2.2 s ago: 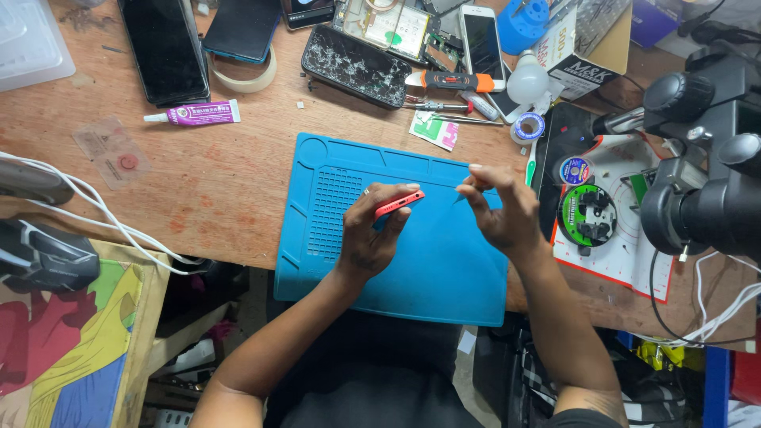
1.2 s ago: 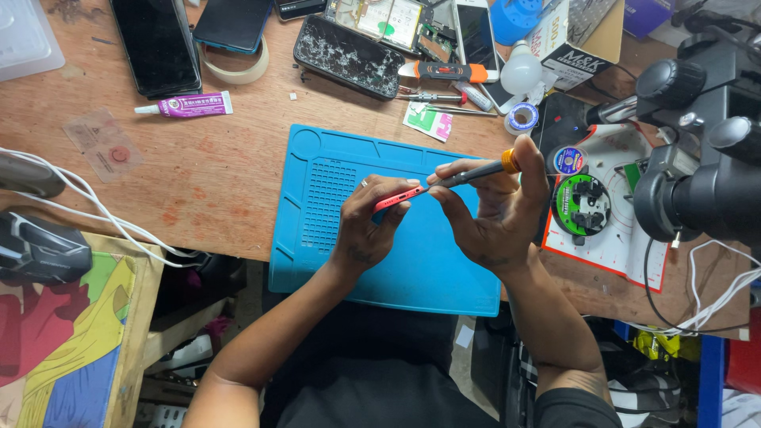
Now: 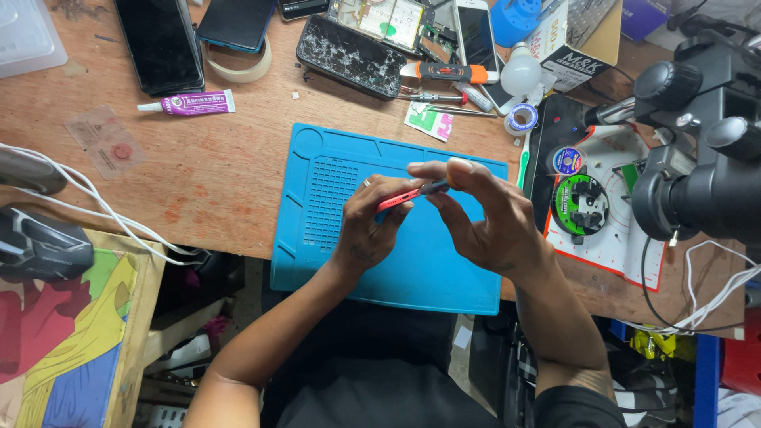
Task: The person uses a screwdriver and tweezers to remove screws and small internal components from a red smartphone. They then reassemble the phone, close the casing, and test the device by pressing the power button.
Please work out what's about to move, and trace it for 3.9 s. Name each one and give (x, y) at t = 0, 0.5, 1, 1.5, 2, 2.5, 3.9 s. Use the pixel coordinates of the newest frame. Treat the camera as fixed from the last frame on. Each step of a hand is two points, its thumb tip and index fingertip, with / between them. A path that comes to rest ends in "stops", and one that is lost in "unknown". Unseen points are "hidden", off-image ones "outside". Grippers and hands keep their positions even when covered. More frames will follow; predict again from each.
red smartphone: (398, 200) (400, 201) (399, 199) (398, 197) (397, 196) (397, 196) (386, 173)
left hand: (415, 203)/(413, 186) (417, 205)/(416, 186) (416, 202)/(416, 184) (414, 200)/(416, 183) (413, 200)/(415, 182) (413, 199)/(415, 182) (403, 181)/(392, 167)
right hand: (426, 204)/(452, 160) (427, 196)/(462, 154) (424, 202)/(457, 167) (431, 204)/(463, 163) (432, 196)/(459, 162) (425, 198)/(461, 162) outside

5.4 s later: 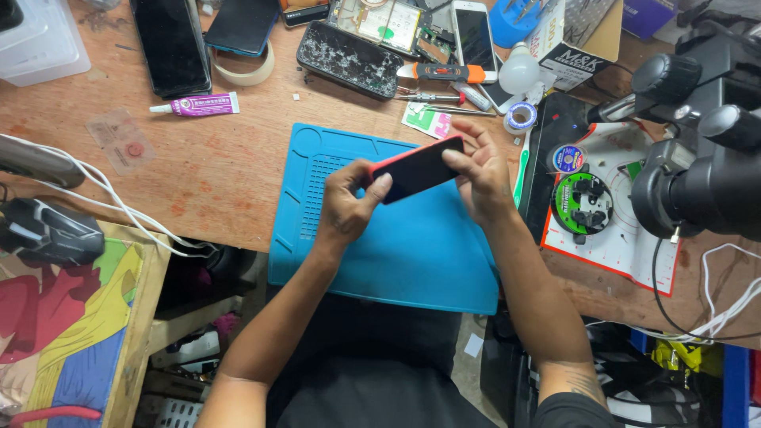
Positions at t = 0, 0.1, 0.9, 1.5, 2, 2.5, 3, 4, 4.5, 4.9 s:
red smartphone: (416, 170) (431, 169) (426, 174) (416, 179) (411, 178) (402, 154) (414, 181) (427, 152) (415, 140) (406, 118)
blue silicone repair mat: (386, 220) (386, 220) (386, 220) (386, 220) (386, 220) (386, 220) (386, 220) (386, 220) (382, 208) (376, 191)
left hand: (391, 178)/(389, 180) (400, 190)/(401, 192) (420, 184)/(408, 193) (416, 178)/(407, 169) (403, 176)/(398, 168) (386, 147)/(383, 145) (405, 166)/(401, 153) (317, 141)/(309, 119) (303, 107)/(292, 112) (294, 88)/(282, 85)
right hand: (447, 158)/(453, 123) (458, 149)/(466, 121) (443, 158)/(429, 144) (433, 184)/(428, 169) (425, 180)/(421, 170) (421, 167)/(414, 155) (426, 175)/(424, 166) (451, 146)/(434, 149) (441, 138)/(427, 141) (433, 114)/(417, 113)

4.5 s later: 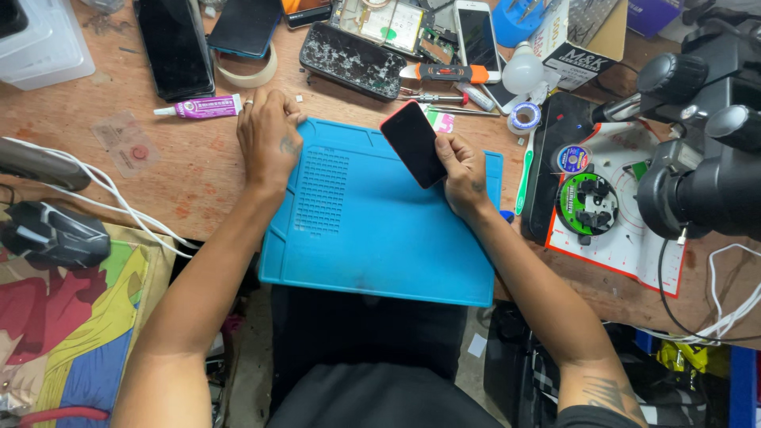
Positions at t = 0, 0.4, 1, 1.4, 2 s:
red smartphone: (416, 144) (407, 122) (440, 143) (415, 148) (130, 62)
blue silicone repair mat: (384, 212) (378, 195) stops
left hand: (303, 113)/(293, 118) (294, 94)/(282, 91) (406, 153)/(401, 138) (401, 152)/(398, 146) (106, 65)/(104, 65)
right hand: (442, 141)/(428, 144) (434, 117)/(418, 117) (450, 156)/(447, 138) (428, 176)/(425, 154) (423, 180)/(418, 166)

